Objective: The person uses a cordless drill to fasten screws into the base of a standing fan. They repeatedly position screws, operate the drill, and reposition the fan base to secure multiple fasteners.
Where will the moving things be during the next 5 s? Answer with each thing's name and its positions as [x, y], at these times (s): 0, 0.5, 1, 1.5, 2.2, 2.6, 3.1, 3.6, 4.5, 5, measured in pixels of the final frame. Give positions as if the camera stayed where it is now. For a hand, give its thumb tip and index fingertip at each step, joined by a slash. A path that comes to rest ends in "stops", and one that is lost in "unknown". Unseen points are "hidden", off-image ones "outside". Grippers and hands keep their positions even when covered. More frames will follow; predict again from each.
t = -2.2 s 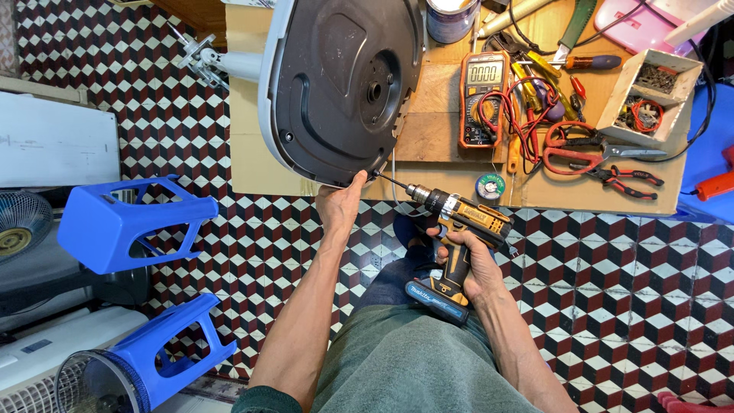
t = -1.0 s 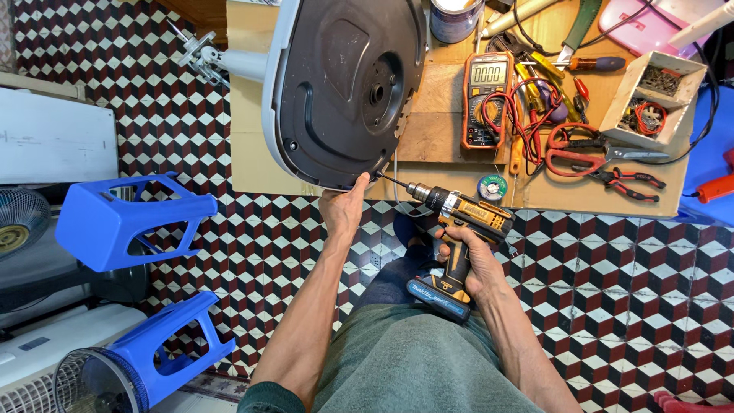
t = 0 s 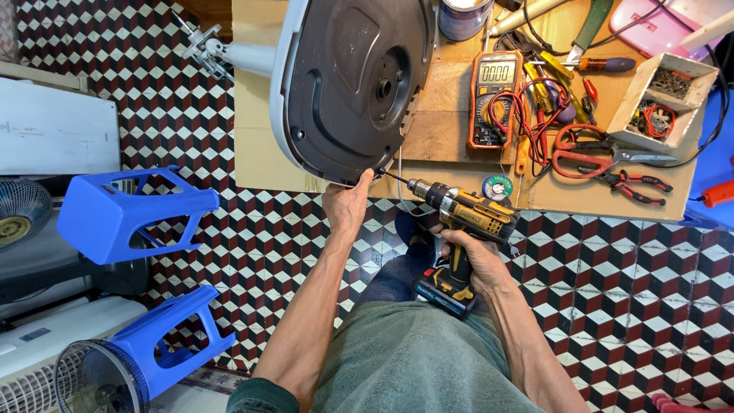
yellow and black cordless drill: [471, 211] [510, 212] [547, 195] [535, 183] [535, 183] [533, 185] [535, 177] [533, 181] [457, 214] [513, 175]
grey standing fan base with pole: [353, 67] [352, 59] [341, 62] [321, 76] [318, 77] [316, 79] [317, 75] [317, 78] [319, 67] [331, 67]
left hand: [368, 173]/[364, 180] [365, 180]/[363, 181] [369, 161]/[382, 160] [336, 181]/[338, 160] [338, 183]/[338, 171] [338, 180]/[339, 170] [340, 180]/[342, 170] [335, 176]/[342, 168] [294, 170]/[308, 156] [347, 111]/[357, 105]
right hand: [447, 235]/[443, 226] [484, 242]/[479, 223] [524, 233]/[511, 217] [505, 228]/[492, 214] [506, 232]/[488, 207] [503, 230]/[486, 208] [504, 226]/[490, 210] [498, 230]/[485, 212] [436, 240]/[434, 226] [472, 206]/[458, 187]

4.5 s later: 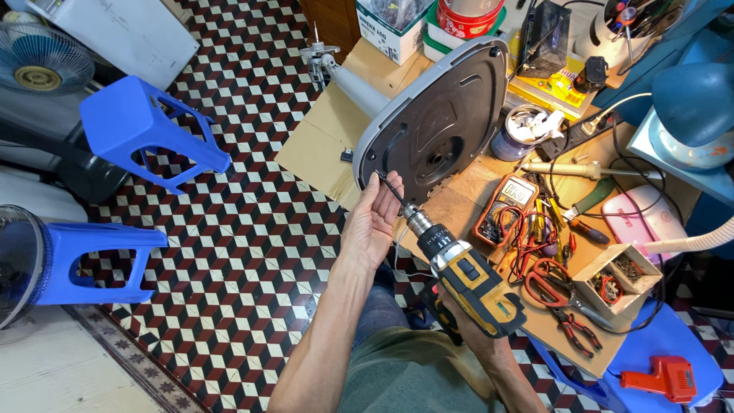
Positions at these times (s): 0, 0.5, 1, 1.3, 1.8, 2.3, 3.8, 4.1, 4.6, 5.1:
yellow and black cordless drill: [468, 281] [524, 274] [539, 246] [542, 227] [534, 219] stops
grey standing fan base with pole: [434, 126] [437, 131] [437, 131] [437, 131] [437, 131] [437, 131] [386, 156] [383, 156] stops
left hand: [373, 179]/[385, 176] [433, 164]/[440, 165] [467, 175]/[469, 171] [462, 176]/[460, 173] [464, 175]/[462, 172] [468, 172]/[463, 171] [463, 153]/[460, 131] stops
right hand: [442, 292]/[444, 281] [485, 279]/[479, 262] [511, 245]/[501, 237] [517, 231]/[513, 223] [512, 224]/[504, 218] [512, 219]/[501, 215] [511, 221]/[505, 221] [510, 220]/[502, 222] [509, 220]/[500, 220] [513, 215]/[503, 215]

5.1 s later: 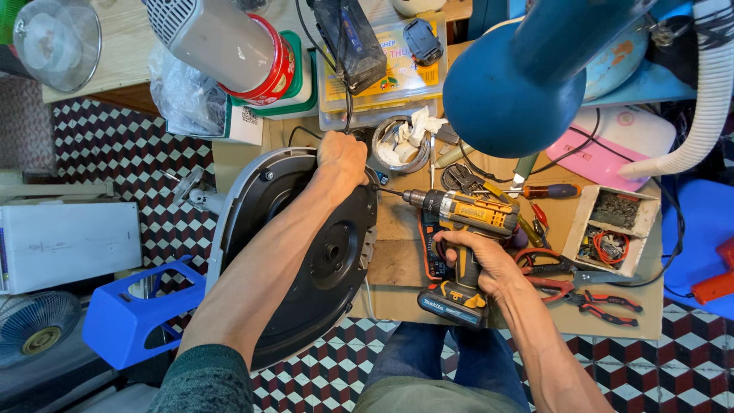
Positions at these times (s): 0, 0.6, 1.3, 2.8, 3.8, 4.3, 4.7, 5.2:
yellow and black cordless drill: [471, 213] [500, 223] [425, 185] [431, 164] [429, 165] [425, 169] [450, 193] [387, 346]
grey standing fan base with pole: [296, 255] [287, 242] [299, 235] [298, 234] [295, 237] [294, 236] [280, 269] [273, 259]
left hand: [368, 183]/[353, 163] [402, 178]/[382, 168] [290, 156]/[261, 136] [292, 158]/[265, 140] [291, 157]/[265, 143] [291, 156]/[264, 141] [264, 196]/[217, 166] [252, 332]/[199, 317]
right hand: [447, 234]/[441, 233] [473, 252]/[461, 243] [394, 222]/[383, 208] [397, 207]/[400, 203] [398, 208]/[401, 200] [394, 212]/[392, 191] [429, 235]/[426, 215] [377, 377]/[376, 360]

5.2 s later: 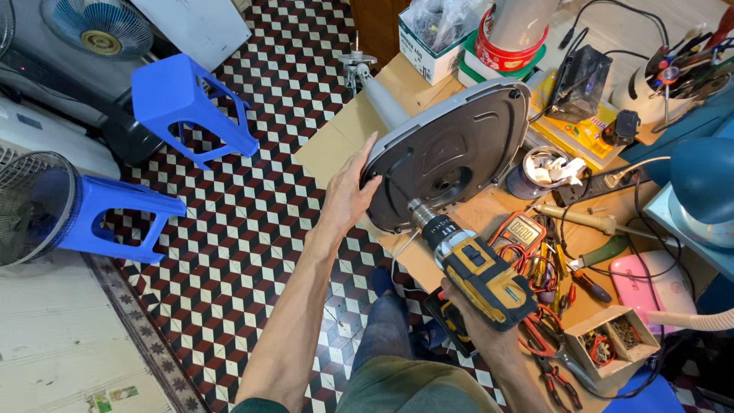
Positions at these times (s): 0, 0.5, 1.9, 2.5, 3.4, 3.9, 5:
yellow and black cordless drill: [476, 273] [455, 279] [434, 285] [419, 292] [418, 280] [426, 280] [539, 309]
right hand: [445, 287]/[451, 277] [432, 288]/[437, 280] [417, 299]/[443, 252] [408, 306]/[436, 252] [405, 290]/[429, 242] [409, 288]/[432, 239] [481, 313]/[499, 285]

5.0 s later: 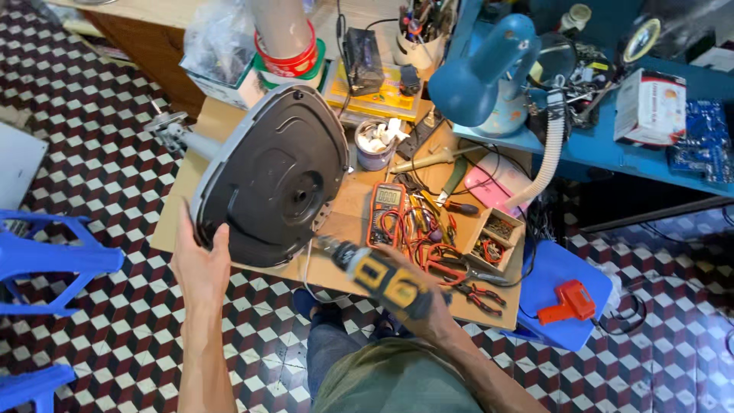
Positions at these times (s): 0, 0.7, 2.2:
yellow and black cordless drill: [382, 278] [534, 221] [507, 240]
grey standing fan base with pole: [275, 178] [286, 179] [289, 192]
left hand: [223, 229]/[180, 206] [358, 271]/[343, 248] [241, 275]/[249, 267]
right hand: [377, 294]/[377, 263] [509, 221]/[508, 217] [319, 212]/[328, 202]

